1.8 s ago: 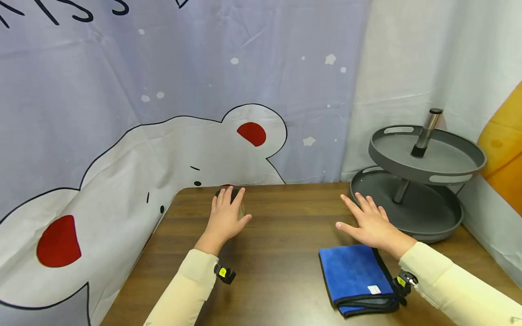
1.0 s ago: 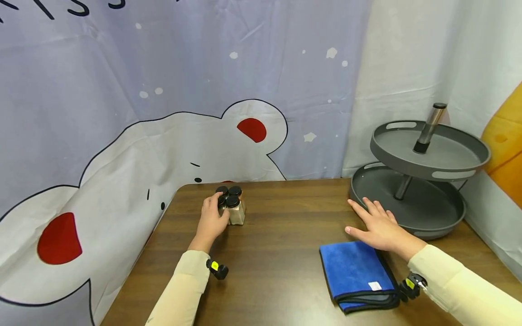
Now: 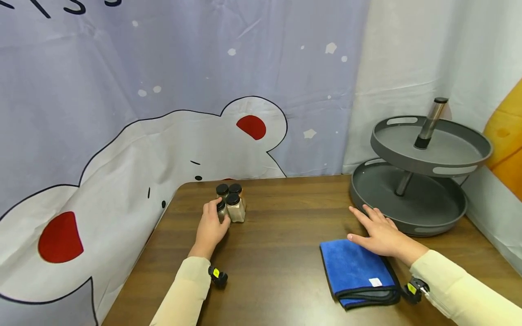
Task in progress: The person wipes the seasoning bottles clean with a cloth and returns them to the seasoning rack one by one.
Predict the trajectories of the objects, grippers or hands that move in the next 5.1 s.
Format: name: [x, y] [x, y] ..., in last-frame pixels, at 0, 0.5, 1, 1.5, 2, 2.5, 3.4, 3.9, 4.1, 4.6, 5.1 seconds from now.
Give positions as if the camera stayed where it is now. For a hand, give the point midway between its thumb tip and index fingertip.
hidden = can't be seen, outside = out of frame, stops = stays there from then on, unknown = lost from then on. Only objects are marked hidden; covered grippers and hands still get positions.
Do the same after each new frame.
glass seasoning bottle with black cap: [222, 212] [224, 224] [241, 231] [266, 232] [282, 231] [288, 229] [295, 229] stops
blue cloth with black trim: [358, 273] [358, 273] [358, 273] [358, 273] [358, 273] [358, 273] [348, 251] [340, 218] [334, 217] [318, 223] [320, 224]
left hand: [224, 206] [223, 217] [242, 223] [266, 225] [283, 223] [290, 222] [297, 222] stops
right hand: [346, 220] [345, 220] [342, 224] [339, 230] [336, 238] [335, 264] [343, 254] [338, 211] [333, 211] [316, 222] [316, 220]

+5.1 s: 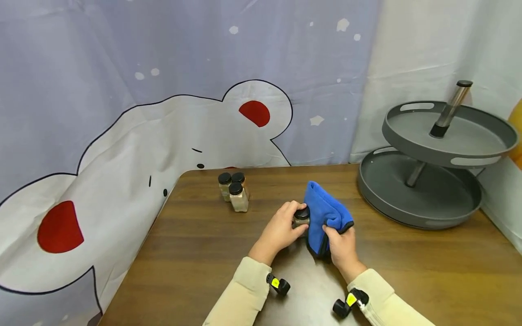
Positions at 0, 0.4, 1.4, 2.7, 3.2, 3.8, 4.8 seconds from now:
blue cloth with black trim: [326, 217] [324, 216] [326, 214] [323, 214] [324, 213] [325, 214] [343, 209]
right hand: [322, 213] [320, 213] [323, 213] [320, 216] [320, 214] [321, 216] [343, 208]

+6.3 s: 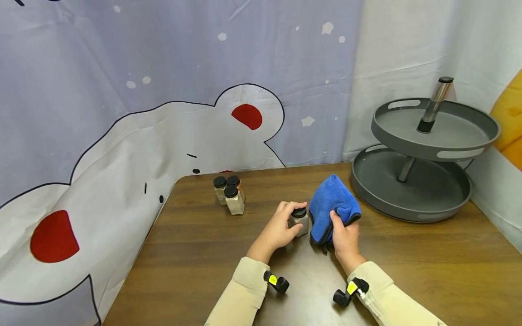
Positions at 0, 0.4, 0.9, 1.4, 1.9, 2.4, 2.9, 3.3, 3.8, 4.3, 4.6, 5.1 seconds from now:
blue cloth with black trim: [333, 207] [328, 208] [320, 212] [320, 210] [320, 209] [319, 211] [320, 209] [321, 209] [320, 211] [326, 209] stops
right hand: [333, 208] [328, 211] [318, 214] [316, 212] [315, 210] [315, 215] [316, 216] [317, 215] [318, 216] [324, 212] stops

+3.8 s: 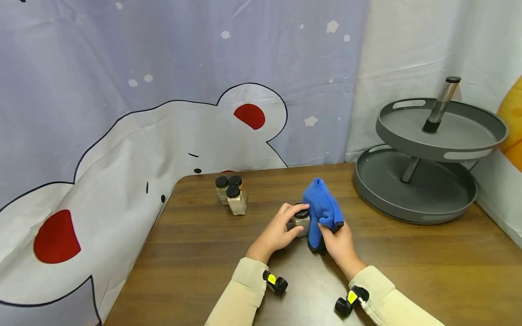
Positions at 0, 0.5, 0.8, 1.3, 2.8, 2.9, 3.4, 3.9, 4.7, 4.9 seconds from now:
blue cloth with black trim: [323, 212] [330, 210] [333, 208] [333, 208] [331, 208] [331, 208] [329, 209] [323, 212] stops
right hand: [321, 217] [328, 213] [330, 213] [331, 213] [330, 215] [329, 215] [326, 214] [318, 218] [318, 218] [320, 214]

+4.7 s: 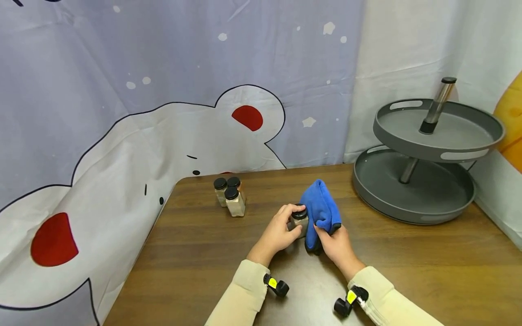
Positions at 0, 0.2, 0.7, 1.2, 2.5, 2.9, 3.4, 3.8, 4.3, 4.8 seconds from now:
blue cloth with black trim: [321, 213] [322, 210] [321, 210] [320, 213] [323, 211] [321, 213] [322, 211] [322, 211] [324, 212] [334, 209]
right hand: [316, 219] [318, 215] [317, 219] [316, 221] [319, 218] [318, 219] [318, 218] [318, 219] [322, 218] [333, 210]

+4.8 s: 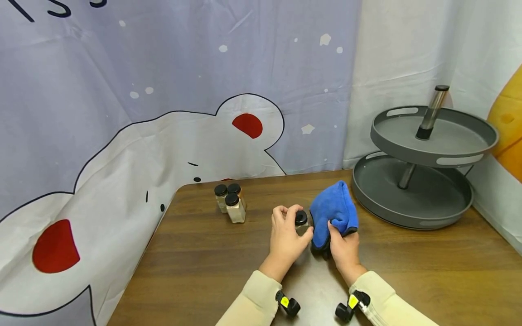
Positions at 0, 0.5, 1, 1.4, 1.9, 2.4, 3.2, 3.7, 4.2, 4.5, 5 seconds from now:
blue cloth with black trim: [334, 214] [334, 215] [332, 215] [332, 214] [330, 214] [322, 218] stops
right hand: [333, 214] [333, 215] [332, 216] [331, 216] [328, 219] [320, 224] stops

